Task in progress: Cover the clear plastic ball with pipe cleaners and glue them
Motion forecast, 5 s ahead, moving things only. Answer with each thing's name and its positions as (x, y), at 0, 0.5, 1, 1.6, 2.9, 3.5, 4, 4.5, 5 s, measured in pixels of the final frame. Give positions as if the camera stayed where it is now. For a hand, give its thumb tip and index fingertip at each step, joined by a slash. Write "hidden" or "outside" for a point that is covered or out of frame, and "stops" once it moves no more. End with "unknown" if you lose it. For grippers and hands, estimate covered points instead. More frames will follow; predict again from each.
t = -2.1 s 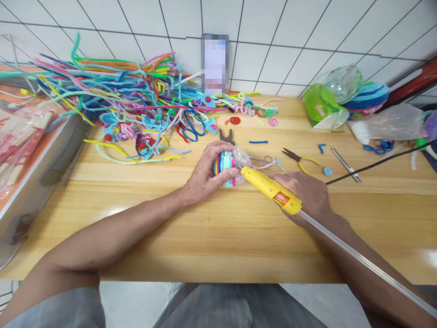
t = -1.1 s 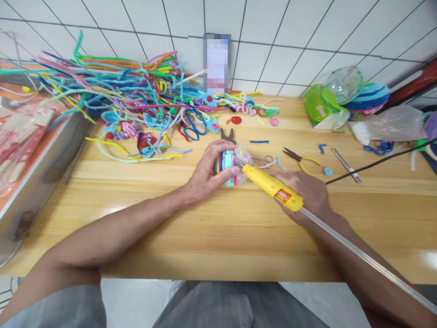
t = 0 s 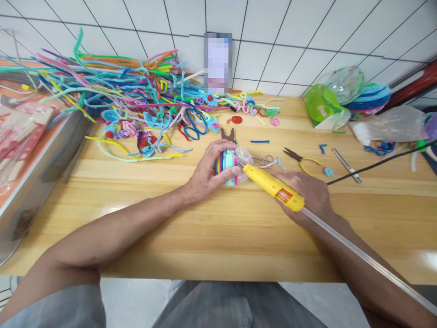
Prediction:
yellow hot glue gun: (274, 188) (274, 188) (275, 187) (275, 186) (282, 184) (288, 182) (282, 180) (286, 171) (293, 167)
right hand: (276, 187)/(265, 176) (276, 187)/(265, 177) (275, 187)/(265, 177) (275, 187)/(264, 177) (273, 186)/(267, 176) (274, 185)/(269, 174) (272, 183)/(267, 174) (269, 179)/(272, 178) (273, 180)/(278, 182)

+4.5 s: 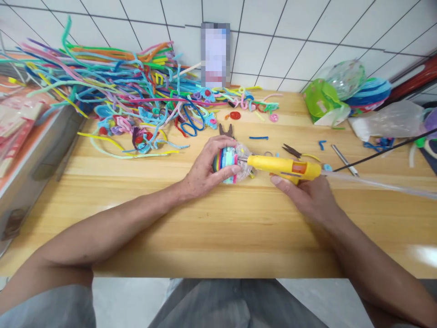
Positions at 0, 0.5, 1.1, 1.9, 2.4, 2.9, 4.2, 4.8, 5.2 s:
yellow hot glue gun: (285, 167) (293, 162) (285, 161) (283, 158) (282, 158) (283, 158) (289, 159) (286, 160) (293, 157)
left hand: (239, 172)/(239, 147) (240, 173)/(241, 148) (240, 176)/(242, 148) (237, 176)/(241, 149) (238, 179)/(241, 151) (239, 180)/(242, 152) (241, 185)/(245, 154) stops
right hand: (268, 175)/(271, 174) (272, 176)/(277, 178) (268, 172)/(271, 175) (269, 173)/(290, 187) (268, 173)/(290, 188) (270, 174)/(288, 187) (278, 170)/(292, 186) (271, 174)/(288, 186) (277, 169)/(290, 185)

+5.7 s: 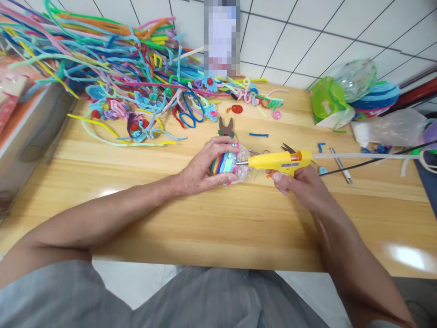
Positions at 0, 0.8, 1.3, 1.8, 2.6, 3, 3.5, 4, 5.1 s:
yellow hot glue gun: (283, 162) (284, 164) (288, 165) (285, 165) (284, 163) (284, 168) (285, 166) (289, 169) (289, 161)
right hand: (265, 176)/(268, 179) (266, 176)/(273, 183) (266, 175)/(271, 182) (266, 177)/(274, 186) (267, 178)/(271, 180) (263, 182)/(271, 182) (263, 180)/(270, 182) (264, 182)/(269, 181) (267, 174)/(273, 181)

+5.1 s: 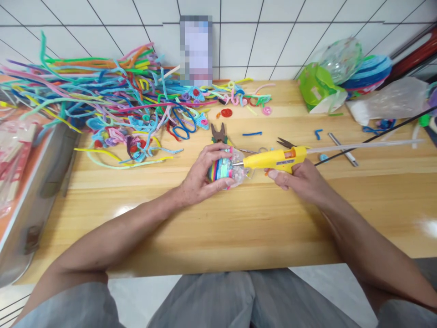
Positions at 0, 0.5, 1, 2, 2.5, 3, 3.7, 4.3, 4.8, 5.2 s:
yellow hot glue gun: (278, 159) (344, 118) (321, 118) (313, 123) stops
yellow-handled needle-nose pliers: (290, 145) (290, 145) (290, 145) (296, 148) (296, 138) (280, 149) stops
small metal scissors: (257, 150) (257, 150) (257, 150) (257, 150) (257, 150) (257, 150) (277, 118) (239, 177) stops
right hand: (263, 173)/(272, 179) (311, 131)/(316, 151) (311, 128)/(311, 129) (294, 153)/(295, 147) (294, 141)/(295, 137) (272, 145)/(270, 142) (279, 114)/(271, 113) (242, 175)/(240, 179) (243, 172)/(244, 178) (242, 175)/(244, 178)

